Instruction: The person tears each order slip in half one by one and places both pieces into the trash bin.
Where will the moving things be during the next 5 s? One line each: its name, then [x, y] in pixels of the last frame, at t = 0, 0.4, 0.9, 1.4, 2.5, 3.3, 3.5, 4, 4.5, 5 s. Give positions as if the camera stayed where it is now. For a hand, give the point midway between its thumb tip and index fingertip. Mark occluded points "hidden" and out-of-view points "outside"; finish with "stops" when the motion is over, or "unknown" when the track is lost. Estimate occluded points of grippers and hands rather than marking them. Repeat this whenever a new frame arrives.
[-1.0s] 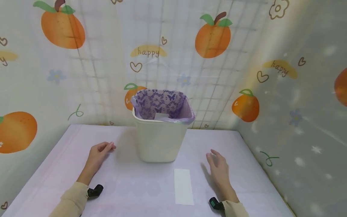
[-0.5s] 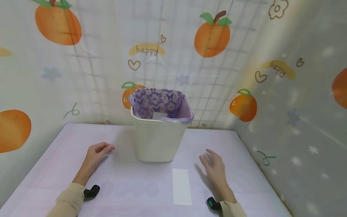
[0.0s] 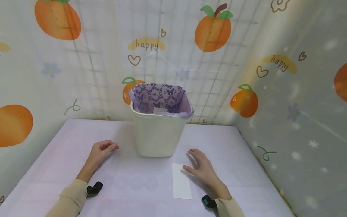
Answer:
white paper order slip: [182, 181] [182, 181] [181, 181] [178, 181] [161, 177] [155, 184] stops
left hand: [130, 144] [137, 148] [144, 155] [154, 162] [167, 170] [167, 170] stops
right hand: [197, 157] [189, 165] [186, 167] [184, 171] [174, 167] [171, 172] stops

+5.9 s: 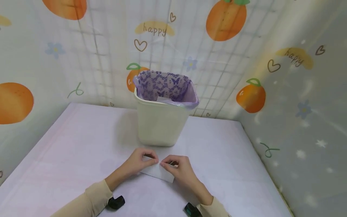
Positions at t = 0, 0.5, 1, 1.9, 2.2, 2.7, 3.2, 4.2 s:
white paper order slip: [158, 171] [163, 159] [163, 147] [167, 132] [167, 123] [165, 112] [164, 103] [167, 87]
left hand: [170, 158] [175, 148] [176, 137] [180, 121] [180, 113] [177, 103] [177, 92] [181, 75]
right hand: [172, 161] [177, 151] [180, 139] [185, 124] [185, 115] [183, 104] [182, 94] [186, 77]

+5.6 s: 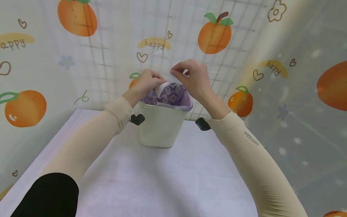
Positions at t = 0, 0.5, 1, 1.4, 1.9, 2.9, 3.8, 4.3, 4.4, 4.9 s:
white paper order slip: [167, 83] [165, 85] [158, 95] hidden hidden hidden hidden hidden hidden hidden
left hand: [177, 84] [175, 84] [173, 84] [170, 84] [161, 79] [128, 88] [118, 100] [119, 112] [119, 114] [119, 128]
right hand: [183, 72] [184, 67] [187, 79] [193, 81] [205, 83] [221, 103] [224, 118] [218, 127] [216, 129] [213, 137]

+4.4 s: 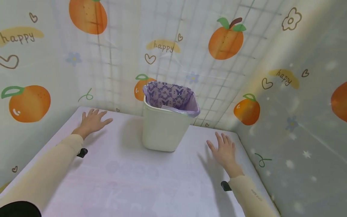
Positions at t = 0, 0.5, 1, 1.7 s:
left hand: [123, 115] [122, 129] [122, 130] [120, 134]
right hand: [222, 136] [218, 144] [222, 150] [219, 152]

